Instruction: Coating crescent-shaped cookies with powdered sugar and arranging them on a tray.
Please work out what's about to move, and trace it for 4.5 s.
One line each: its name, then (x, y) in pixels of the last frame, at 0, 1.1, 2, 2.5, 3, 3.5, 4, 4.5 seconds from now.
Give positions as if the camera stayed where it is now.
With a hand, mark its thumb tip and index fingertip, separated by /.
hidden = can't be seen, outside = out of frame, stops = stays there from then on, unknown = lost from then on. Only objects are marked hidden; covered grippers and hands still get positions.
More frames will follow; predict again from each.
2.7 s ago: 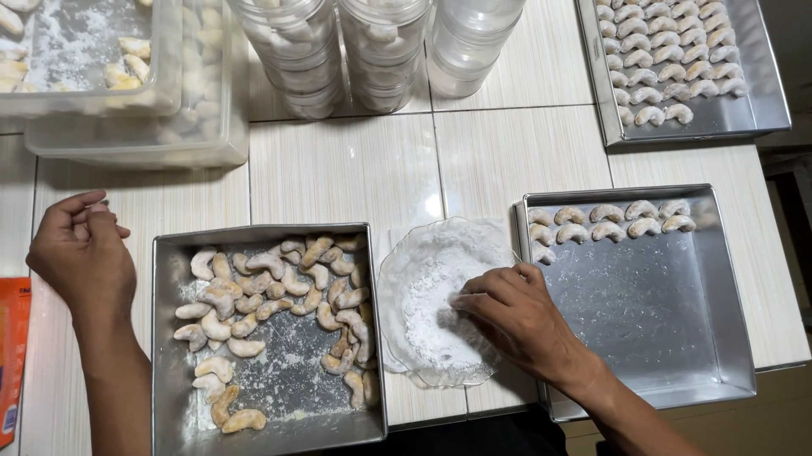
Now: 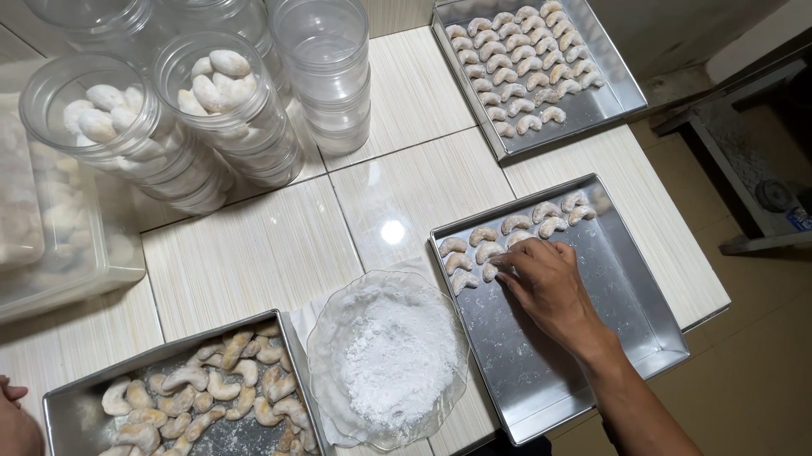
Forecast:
crescent cookie: (282, 386) (282, 386) (263, 406) (321, 396) (409, 354) (412, 354) (403, 377) (382, 400)
right hand: (498, 279)/(494, 262) (356, 393)/(337, 384) (254, 421)/(280, 414) (318, 410)/(308, 416) (425, 366)/(408, 355) (411, 366)/(415, 364) (413, 393)/(409, 387) (381, 417)/(375, 404)

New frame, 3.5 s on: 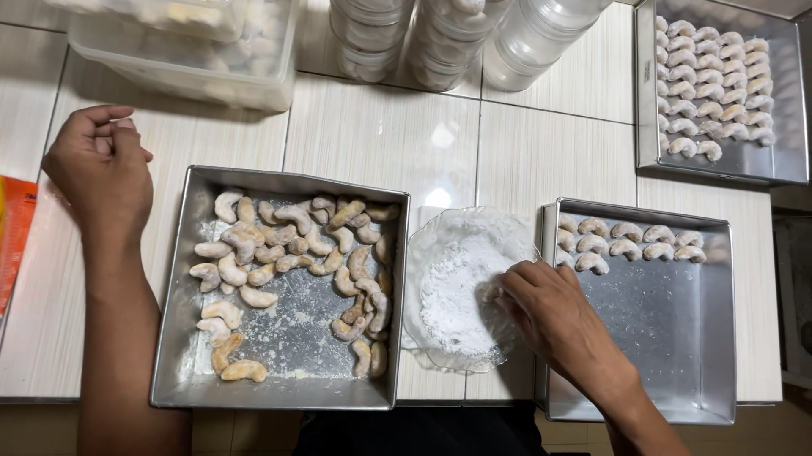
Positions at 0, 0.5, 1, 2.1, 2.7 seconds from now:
crescent cookie: (496, 293) (475, 309) (455, 317) (463, 316) (465, 313)
right hand: (500, 300)/(502, 301) (487, 324)/(484, 318) (458, 329)/(453, 316) (465, 330)/(462, 311) (474, 327)/(467, 309)

